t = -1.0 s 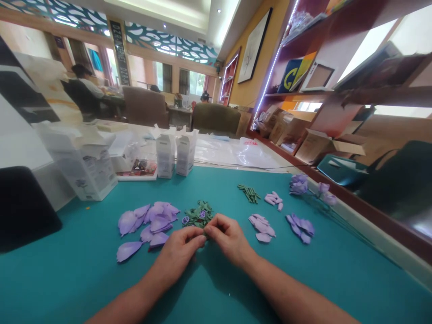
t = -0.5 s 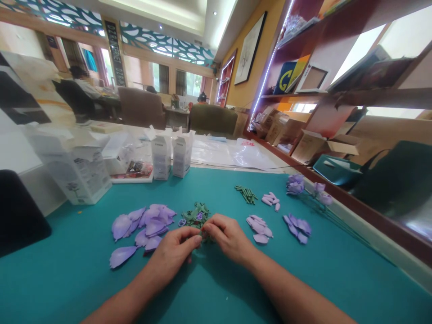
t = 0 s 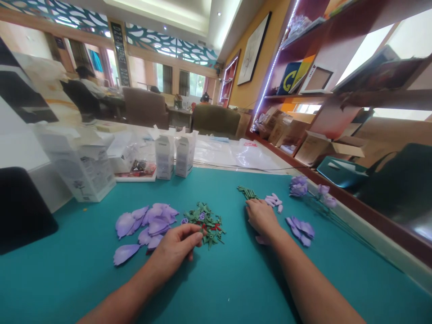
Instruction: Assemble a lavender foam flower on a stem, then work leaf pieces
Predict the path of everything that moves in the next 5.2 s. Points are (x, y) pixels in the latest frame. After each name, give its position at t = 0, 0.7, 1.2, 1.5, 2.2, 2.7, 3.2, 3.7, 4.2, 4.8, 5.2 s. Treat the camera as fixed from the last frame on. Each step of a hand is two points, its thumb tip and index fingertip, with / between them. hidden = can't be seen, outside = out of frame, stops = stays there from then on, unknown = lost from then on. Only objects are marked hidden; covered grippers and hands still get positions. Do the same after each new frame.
short green stem segment: hidden (239, 200) (229, 209) (225, 210) (216, 221) (212, 226) (210, 228) (209, 230) stops
left hand: (204, 234)/(204, 235) (204, 234)/(204, 236) (202, 234)/(203, 235) (201, 237)/(204, 233) (201, 238)/(204, 234) (204, 243)/(204, 240) (204, 246)/(205, 244) (203, 248)/(207, 246) (203, 247)/(208, 247) (201, 246)/(206, 252) (202, 245)/(203, 254)
right hand: (248, 208)/(246, 207) (244, 208)/(240, 207) (236, 215)/(233, 217) (233, 213)/(229, 213) (216, 216)/(220, 215) (214, 217)/(220, 218) (213, 218)/(218, 220) (213, 219)/(218, 220) (213, 222)/(218, 219) stops

